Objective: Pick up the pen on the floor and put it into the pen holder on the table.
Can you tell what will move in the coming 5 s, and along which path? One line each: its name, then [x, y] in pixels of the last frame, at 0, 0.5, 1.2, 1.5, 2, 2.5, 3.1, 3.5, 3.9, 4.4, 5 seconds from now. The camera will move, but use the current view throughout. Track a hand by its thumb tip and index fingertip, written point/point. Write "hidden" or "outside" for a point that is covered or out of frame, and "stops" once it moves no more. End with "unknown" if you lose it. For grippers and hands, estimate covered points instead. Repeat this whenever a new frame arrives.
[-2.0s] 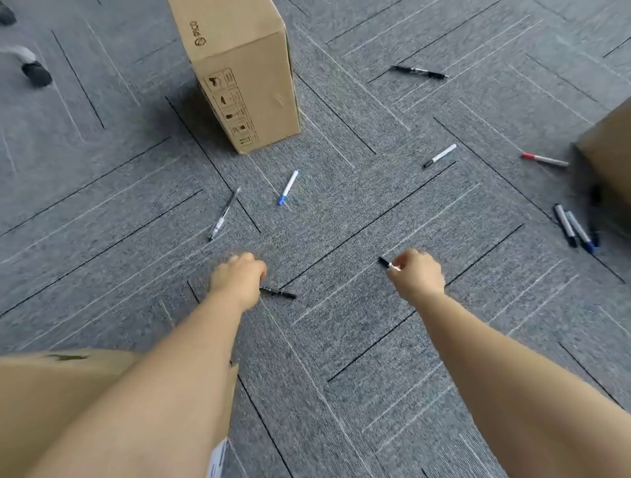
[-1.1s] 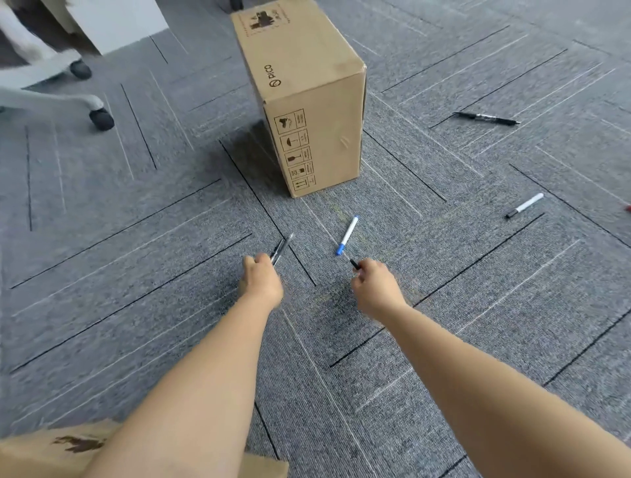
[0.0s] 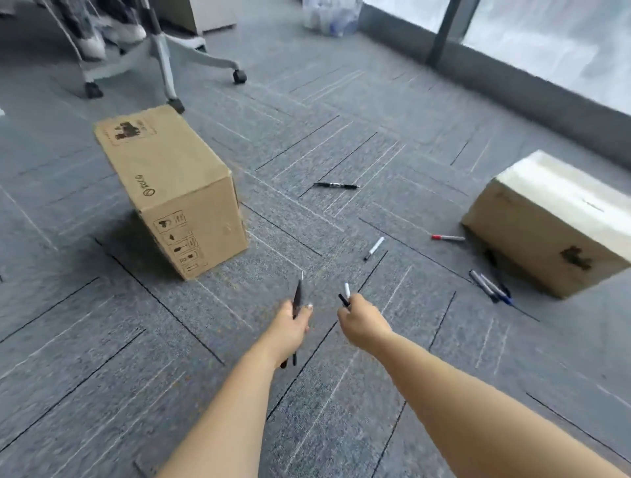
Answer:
black pen: [294, 313] [446, 287] hidden hidden hidden hidden hidden hidden hidden hidden hidden
clear pen: [299, 306] [469, 276] [485, 256] [485, 257] [454, 245] [395, 228] [397, 231] [389, 188] [354, 138] [327, 146] [319, 163]
white marker with blue cap: [347, 294] [499, 277] [494, 267] [493, 267] [497, 255] [470, 244] [435, 235] [416, 197] [388, 140] hidden hidden
black retractable pen: [336, 185] [336, 185] [336, 185] [336, 185] [336, 185] [336, 185] [336, 185] [336, 185] [336, 185] [336, 185] [324, 173]
white marker with black cap: [374, 248] [374, 248] [374, 248] [374, 248] [374, 248] [379, 243] [379, 247] [374, 205] [345, 166] [319, 173] [315, 184]
white marker with red cap: [448, 238] [448, 238] [448, 238] [448, 238] [448, 238] [448, 238] [431, 244] hidden hidden hidden [327, 182]
bunch of pens and markers: [490, 287] [490, 287] [490, 287] [490, 288] [500, 264] [473, 251] [439, 238] [422, 201] [392, 138] [348, 168] [327, 178]
black pen: [494, 266] [494, 266] [494, 266] [494, 266] [493, 273] [470, 261] [433, 233] [422, 208] [388, 137] hidden hidden
left hand: [309, 301]/[303, 303] [460, 300]/[460, 303] [483, 272]/[476, 279] [489, 273]/[478, 281] [444, 254]/[431, 259] [383, 249]/[369, 243] [376, 254]/[371, 248] [385, 205]/[368, 207] [358, 159]/[342, 165] [330, 163]/[316, 174] [328, 175]/[312, 186]
right hand: [343, 305]/[346, 311] [504, 289]/[502, 297] [499, 279]/[497, 281] [491, 278]/[496, 283] [500, 264]/[507, 264] [471, 249]/[476, 257] [454, 240]/[448, 237] [416, 207]/[425, 209] [401, 146]/[400, 145] [359, 167]/[355, 169] [332, 183]/[337, 181]

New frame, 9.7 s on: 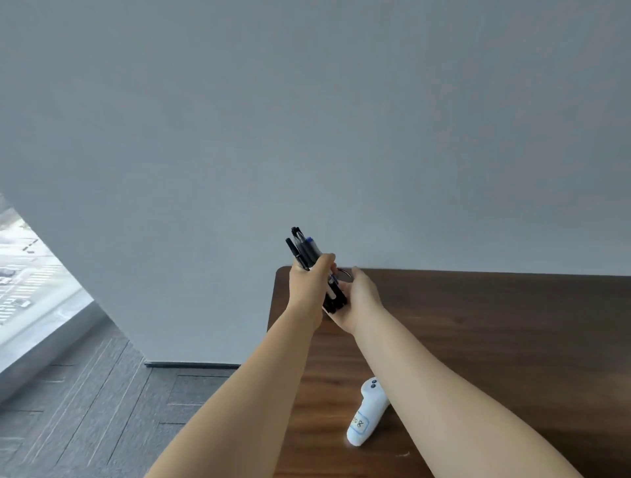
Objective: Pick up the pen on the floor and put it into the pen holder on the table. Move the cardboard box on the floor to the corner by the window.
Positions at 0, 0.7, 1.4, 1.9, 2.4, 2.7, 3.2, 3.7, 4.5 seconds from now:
bunch of pens and markers: [317, 269] [335, 251] [329, 265] [329, 273] [320, 272] [305, 262] [294, 255] hidden hidden
black mesh pen holder: [341, 286] [341, 286] [341, 286] [332, 296] [322, 287] [307, 274] [294, 268] hidden hidden
left hand: [336, 261]/[328, 262] [343, 247]/[343, 252] [332, 272]/[332, 274] [338, 285]/[328, 267] [330, 298]/[312, 272] [316, 285]/[297, 266] [262, 270]/[253, 267] outside unknown
right hand: [350, 267]/[318, 275] [353, 237]/[334, 248] [318, 264]/[320, 261] [326, 276]/[330, 262] [331, 278]/[330, 266] [313, 271]/[316, 258] [305, 260]/[304, 259] outside unknown

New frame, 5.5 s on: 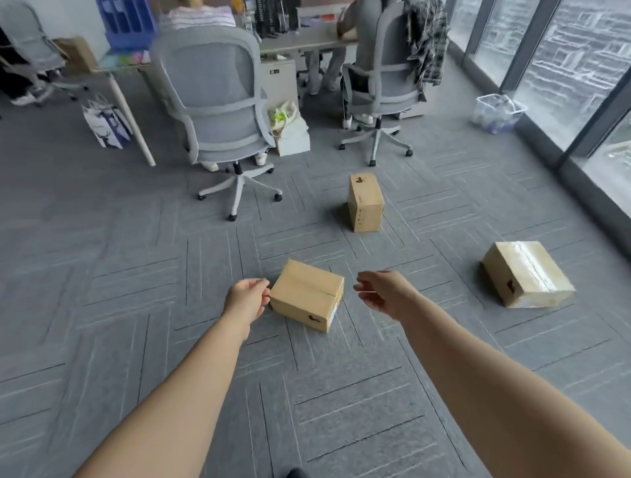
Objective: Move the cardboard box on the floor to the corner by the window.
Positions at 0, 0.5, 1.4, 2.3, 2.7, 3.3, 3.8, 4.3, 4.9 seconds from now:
plain brown cardboard box: [307, 294] [307, 294] [308, 292] [382, 219] [497, 342] hidden hidden hidden hidden
left hand: [266, 281]/[268, 282] [279, 225]/[279, 226] [288, 281]/[277, 282] [359, 190]/[347, 192] [483, 281]/[472, 269] unknown
right hand: [358, 278]/[357, 282] [340, 239]/[340, 240] [323, 291]/[331, 299] [415, 230]/[427, 243] [537, 416]/[541, 421] unknown

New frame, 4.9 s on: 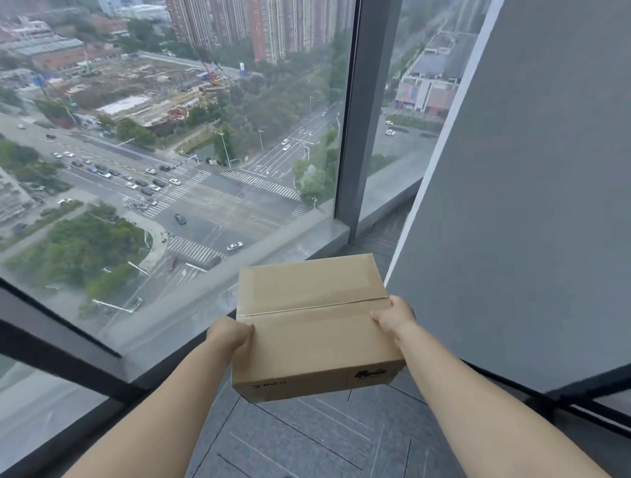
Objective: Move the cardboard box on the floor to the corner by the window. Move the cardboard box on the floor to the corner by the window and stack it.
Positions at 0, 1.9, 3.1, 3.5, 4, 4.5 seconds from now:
plain brown cardboard box: [314, 325] [345, 283] [355, 277] [343, 303] stops
left hand: [250, 326]/[241, 336] [339, 303]/[339, 302] [332, 282]/[326, 272] [294, 238]/[293, 238] [142, 254]/[145, 255] unknown
right hand: [373, 310]/[375, 307] [354, 294]/[353, 288] [356, 297]/[360, 290] [310, 252]/[314, 253] [167, 244]/[169, 249] unknown

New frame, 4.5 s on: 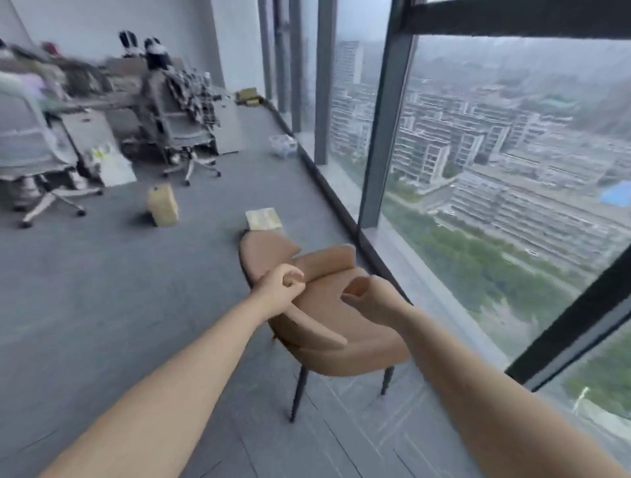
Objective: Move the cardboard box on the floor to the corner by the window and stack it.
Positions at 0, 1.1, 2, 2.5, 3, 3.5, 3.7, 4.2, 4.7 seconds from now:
cardboard box with shiny tape: [263, 220] [263, 220] [263, 220] [263, 220] [264, 219] [262, 183] [259, 166] [241, 147] [225, 166]
left hand: [303, 287]/[306, 281] [190, 167]/[180, 168] [232, 158]/[229, 158] [253, 188]/[252, 189] [262, 212]/[262, 213] [262, 175]/[266, 175] [263, 156]/[267, 157] [263, 132]/[272, 136] [265, 148]/[264, 144]
right hand: [343, 295]/[347, 300] [220, 172]/[227, 178] [249, 174]/[256, 187] [264, 201]/[269, 211] [269, 221]/[270, 231] [263, 186]/[266, 195] [258, 171]/[258, 179] [224, 147]/[221, 156] [183, 167]/[177, 179]

